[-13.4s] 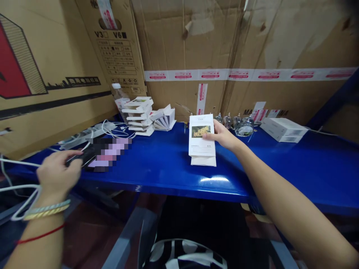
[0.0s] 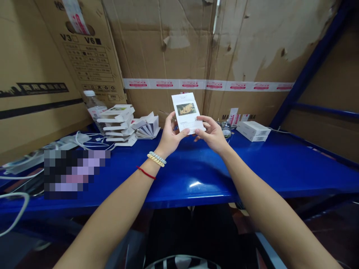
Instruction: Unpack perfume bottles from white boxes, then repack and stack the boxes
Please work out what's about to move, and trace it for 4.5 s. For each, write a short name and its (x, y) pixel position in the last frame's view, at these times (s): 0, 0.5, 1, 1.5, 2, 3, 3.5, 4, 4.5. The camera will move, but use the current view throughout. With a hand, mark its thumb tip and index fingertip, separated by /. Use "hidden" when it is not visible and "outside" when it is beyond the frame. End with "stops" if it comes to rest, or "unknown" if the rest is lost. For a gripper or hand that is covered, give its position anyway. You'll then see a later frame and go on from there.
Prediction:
white box with yellow flower picture: (187, 114) (192, 112) (192, 108) (192, 108) (191, 107) (191, 126) (191, 142) (191, 142) (193, 153)
white folded cardboard insert: (149, 124) (149, 124) (149, 124) (149, 124) (149, 124) (149, 124) (148, 124) (155, 119) (204, 110)
left hand: (191, 128)/(177, 110) (186, 123)/(179, 111) (187, 127)/(174, 109) (191, 131)/(179, 110) (192, 128)/(179, 108) (187, 130)/(185, 124) (140, 125)/(140, 119) (148, 116)/(150, 115) (190, 130)/(193, 130)
right hand: (195, 131)/(196, 119) (194, 131)/(200, 111) (199, 124)/(205, 105) (199, 125)/(204, 104) (199, 124)/(204, 106) (192, 138)/(192, 125) (195, 155)/(188, 145) (195, 150)/(187, 136) (215, 115)/(203, 118)

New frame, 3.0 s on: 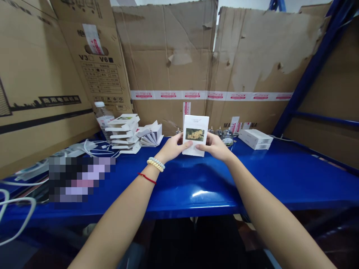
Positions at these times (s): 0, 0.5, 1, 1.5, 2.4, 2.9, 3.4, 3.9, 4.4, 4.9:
white box with yellow flower picture: (195, 136) (194, 151) (194, 151) (196, 162) stops
white folded cardboard insert: (152, 132) (153, 133) (159, 128) (207, 120) (207, 130) (208, 129) (210, 130) (212, 129) (209, 128) (212, 124)
left hand: (191, 139)/(188, 133) (145, 133)/(145, 127) (153, 125)/(155, 124) (193, 139)/(196, 139) (195, 147)/(194, 125) (195, 143)/(195, 123) (194, 142)/(196, 124) (198, 147)/(201, 125) (198, 148)/(198, 127) (195, 151)/(188, 119)
right hand: (195, 147)/(195, 134) (198, 163)/(191, 153) (198, 159)/(190, 144) (217, 125)/(205, 127) (215, 130)/(209, 131) (218, 128)/(210, 130) (223, 128)/(207, 128) (226, 130)/(206, 127) (220, 127)/(211, 130) (223, 126)/(216, 125)

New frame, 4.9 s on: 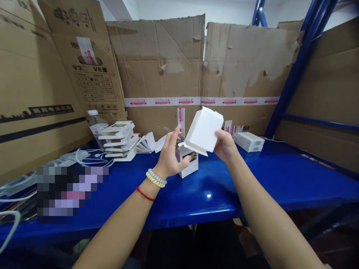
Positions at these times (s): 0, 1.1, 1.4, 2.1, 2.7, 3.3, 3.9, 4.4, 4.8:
white box with yellow flower picture: (189, 162) (185, 161) (190, 159) (195, 164) (195, 163) (195, 162) (194, 157) stops
white folded cardboard insert: (204, 130) (197, 131) (201, 129) (196, 130) (201, 134) (199, 135) (194, 137) hidden hidden
left hand: (189, 156)/(181, 126) (180, 139)/(180, 139) (191, 152)/(182, 140) (196, 158)/(195, 143) (195, 161)/(182, 149) (195, 161)/(184, 143) (193, 159)/(185, 135) (191, 155)/(186, 146) (192, 156)/(186, 146)
right hand: (215, 131)/(209, 130) (209, 135)/(201, 135) (214, 131)/(203, 129) (207, 137)/(203, 129) (209, 134)/(206, 128) (206, 138)/(201, 132) (203, 137)/(199, 134) (198, 145)/(198, 142) (202, 143)/(201, 148)

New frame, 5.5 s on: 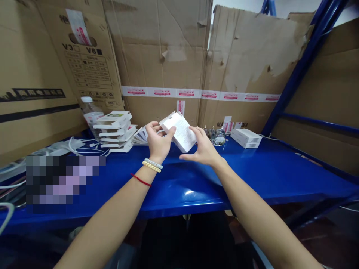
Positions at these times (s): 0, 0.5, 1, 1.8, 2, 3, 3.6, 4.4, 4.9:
white box with yellow flower picture: (179, 132) (243, 114) (245, 120) (249, 130) stops
white box with green flower picture: (114, 117) (114, 117) (114, 117) (114, 117) (114, 117) (115, 119) (105, 111) (197, 128) (172, 125)
left hand: (175, 127)/(158, 124) (163, 127)/(153, 124) (153, 133)/(148, 128) (158, 141)/(155, 141) (153, 138)/(152, 142) (118, 127)/(104, 123) (110, 116)/(93, 116) (180, 142)/(173, 127) (172, 129)/(171, 128)
right hand: (182, 155)/(188, 127) (238, 125)/(251, 119) unknown

